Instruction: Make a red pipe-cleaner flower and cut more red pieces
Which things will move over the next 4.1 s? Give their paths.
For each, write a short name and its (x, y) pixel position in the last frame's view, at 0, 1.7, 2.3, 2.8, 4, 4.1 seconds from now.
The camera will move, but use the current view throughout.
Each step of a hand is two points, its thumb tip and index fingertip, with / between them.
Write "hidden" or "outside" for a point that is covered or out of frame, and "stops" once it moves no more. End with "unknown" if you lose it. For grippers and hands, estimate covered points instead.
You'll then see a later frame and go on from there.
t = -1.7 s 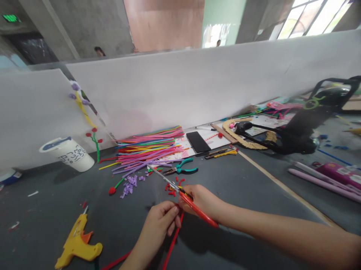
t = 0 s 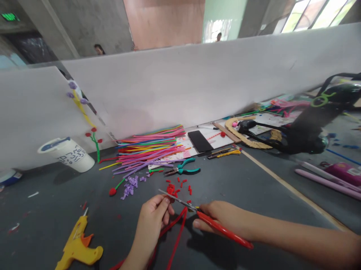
red-handled scissors: (201, 214) (191, 201) (180, 201) (181, 209) (209, 207) (206, 210)
bunch of red pipe cleaners: (162, 218) (157, 229) (178, 221) (178, 225) (158, 217) (160, 216)
left hand: (172, 195)/(173, 211) (171, 197)/(174, 201) (185, 211)/(184, 225) (187, 217)/(186, 233) (167, 195)/(171, 201) (170, 195)/(174, 202)
right hand: (195, 223)/(207, 229) (189, 210)/(203, 215) (181, 214)/(187, 212) (188, 223)/(190, 217) (204, 218)/(217, 218) (202, 221)/(217, 226)

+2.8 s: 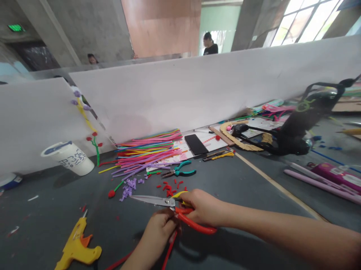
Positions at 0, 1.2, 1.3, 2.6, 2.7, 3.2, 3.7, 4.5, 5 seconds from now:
red-handled scissors: (176, 207) (202, 205) (200, 208) (193, 210) (193, 209) (190, 203) (182, 190) (181, 199) (183, 196)
bunch of red pipe cleaners: (174, 222) (155, 214) (157, 214) (158, 215) (158, 216) (157, 219) (173, 210) (176, 218) (177, 215)
left hand: (181, 215)/(181, 229) (164, 194)/(167, 200) (166, 194)/(170, 202) (168, 195)/(170, 206) (168, 195)/(170, 204) (168, 198)/(170, 200) (178, 202)/(179, 214) (184, 213)/(184, 225) (182, 211)/(182, 221)
right hand: (182, 220)/(185, 215) (197, 214)/(210, 216) (195, 218)/(210, 223) (191, 221)/(202, 228) (198, 224)/(204, 227) (195, 219)/(201, 220) (181, 203)/(181, 205) (188, 212)/(187, 212) (185, 206)/(187, 206)

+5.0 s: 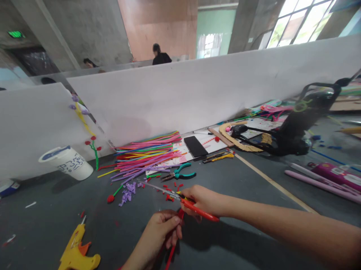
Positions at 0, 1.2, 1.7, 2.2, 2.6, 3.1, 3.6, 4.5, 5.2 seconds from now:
red-handled scissors: (183, 200) (193, 215) (191, 211) (185, 204) (180, 198) (181, 201) (181, 198) (194, 217) (195, 217)
bunch of red pipe cleaners: (177, 220) (160, 214) (157, 221) (156, 221) (175, 219) (178, 218) (178, 216) (162, 209) (163, 209)
left hand: (182, 216)/(182, 227) (165, 200)/(168, 215) (166, 204)/(169, 207) (168, 202)/(170, 208) (181, 213)/(180, 227) (182, 215)/(181, 235) (183, 215)/(182, 232) (167, 202)/(169, 214) (168, 201)/(170, 215)
right hand: (185, 210)/(187, 211) (187, 227)/(201, 232) (185, 222)/(188, 226) unknown

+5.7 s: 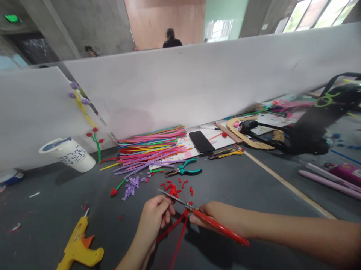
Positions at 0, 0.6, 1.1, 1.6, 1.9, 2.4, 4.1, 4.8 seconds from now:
red-handled scissors: (198, 213) (192, 199) (184, 202) (187, 205) (189, 197) (204, 207) hidden (188, 198)
bunch of red pipe cleaners: (168, 205) (163, 212) (178, 217) (183, 216) (184, 215) (165, 198) (164, 208) (183, 217)
left hand: (171, 198)/(174, 208) (172, 198)/(175, 203) (186, 212)/(184, 227) (190, 215)/(188, 229) (188, 214)/(186, 231) (168, 200)/(171, 206) (171, 197)/(174, 203) (184, 215)/(186, 229)
right hand: (191, 223)/(207, 231) (188, 209)/(199, 217) (182, 214)/(182, 215) (191, 219)/(189, 218) (194, 213)/(191, 212) (197, 217)/(208, 216) unknown

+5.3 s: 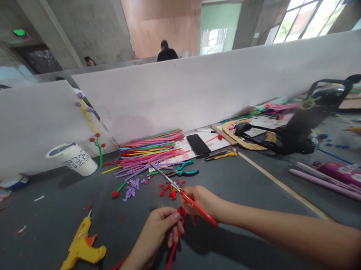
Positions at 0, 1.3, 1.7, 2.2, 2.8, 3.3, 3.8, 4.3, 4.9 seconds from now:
red-handled scissors: (184, 194) (197, 216) (197, 215) (193, 203) (189, 190) (184, 203) (184, 202) (183, 197) (200, 213)
bunch of red pipe cleaners: (180, 212) (165, 196) (165, 195) (169, 198) (171, 200) (179, 213) (181, 214) (182, 212) (160, 193)
left hand: (183, 211)/(183, 228) (168, 197)/(170, 209) (168, 197)/(171, 210) (169, 197)/(171, 201) (173, 198)/(175, 204) (185, 214)/(183, 225) (184, 213)/(184, 223) (185, 212)/(183, 227) (167, 196)/(169, 204)
right hand: (187, 211)/(185, 209) (193, 229)/(204, 232) (193, 228)/(205, 231) unknown

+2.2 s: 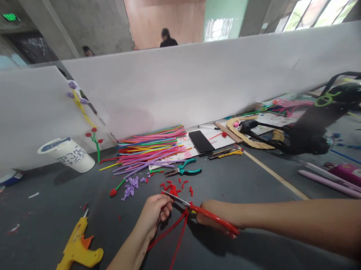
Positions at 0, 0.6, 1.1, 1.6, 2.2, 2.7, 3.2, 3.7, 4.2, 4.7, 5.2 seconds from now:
red-handled scissors: (197, 206) (192, 191) (187, 206) (187, 205) (186, 200) (205, 217) (204, 219) (203, 220) (199, 218) (193, 206) (188, 192)
bunch of red pipe cleaners: (170, 200) (173, 203) (182, 218) (184, 219) (186, 216) (161, 195) (161, 196) (161, 195) (161, 195) (169, 197) (172, 208)
left hand: (170, 198)/(173, 202) (175, 200)/(177, 206) (189, 220)/(186, 231) (188, 218)/(187, 228) (189, 218)/(186, 233) (169, 198)/(170, 207) (174, 200)/(174, 210) (172, 200)/(173, 210) (171, 199)/(172, 209) (172, 197)/(173, 201) (174, 211)/(178, 205)

